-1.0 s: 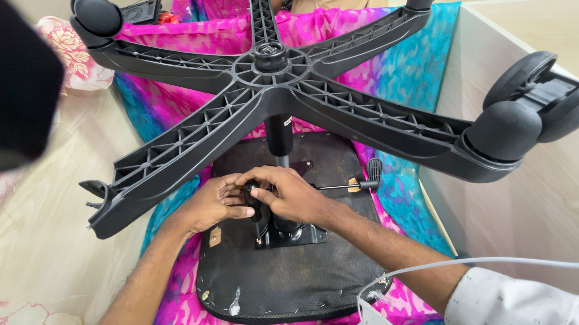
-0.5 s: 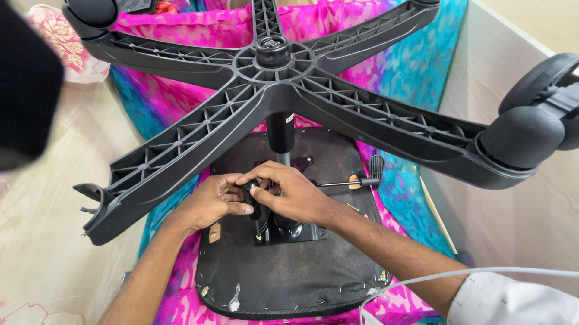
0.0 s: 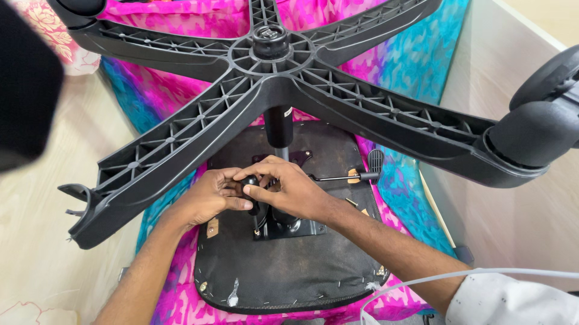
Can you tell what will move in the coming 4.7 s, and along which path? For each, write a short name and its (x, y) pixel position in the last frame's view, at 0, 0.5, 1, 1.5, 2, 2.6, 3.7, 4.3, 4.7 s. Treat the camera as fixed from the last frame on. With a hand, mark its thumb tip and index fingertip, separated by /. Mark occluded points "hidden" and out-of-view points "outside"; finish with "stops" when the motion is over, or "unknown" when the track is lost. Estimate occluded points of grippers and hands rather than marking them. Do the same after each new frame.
black-handled screwdriver: (253, 199) (255, 198) (254, 198) (255, 201) (255, 203) (258, 201) (270, 190) (314, 176) (362, 200)
small metal bolt: (257, 233) (257, 231) (257, 231) (258, 234) (259, 234) (259, 238) hidden hidden (329, 227)
left hand: (251, 208)/(257, 183) (249, 204)/(255, 177) (253, 212)/(256, 180) (255, 214)/(259, 185) (257, 217)/(258, 187) (255, 215)/(257, 193) (264, 223)/(255, 224) (296, 246)/(289, 254) (327, 225)/(328, 231)
right hand: (247, 192)/(237, 178) (252, 188)/(236, 176) (249, 196)/(239, 176) (247, 199)/(247, 180) (245, 202)/(242, 182) (259, 200)/(245, 185) (281, 181)/(272, 166) (328, 127)/(327, 123) (350, 138)/(352, 142)

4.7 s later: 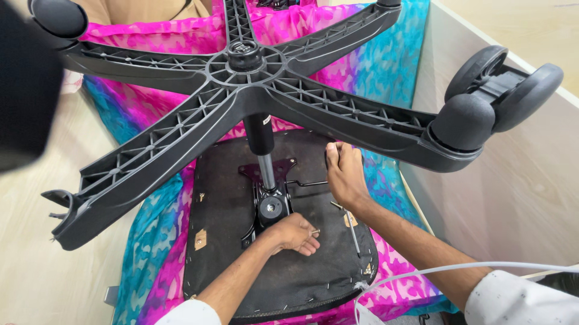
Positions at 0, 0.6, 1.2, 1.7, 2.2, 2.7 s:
black-handled screwdriver: (344, 203) (350, 217) (331, 197) (307, 154) stops
small metal bolt: (316, 232) (322, 217) (324, 210) stops
left hand: (314, 230)/(316, 236) (319, 219)/(320, 227) (321, 224)/(317, 223) (264, 178)/(265, 184) (293, 181)/(289, 178) (279, 178)/(266, 187)
right hand: (329, 144)/(332, 148) (330, 169)/(334, 183) (319, 151)/(326, 158) (311, 135)/(320, 126) (302, 145)/(314, 144) (309, 146)/(317, 143)

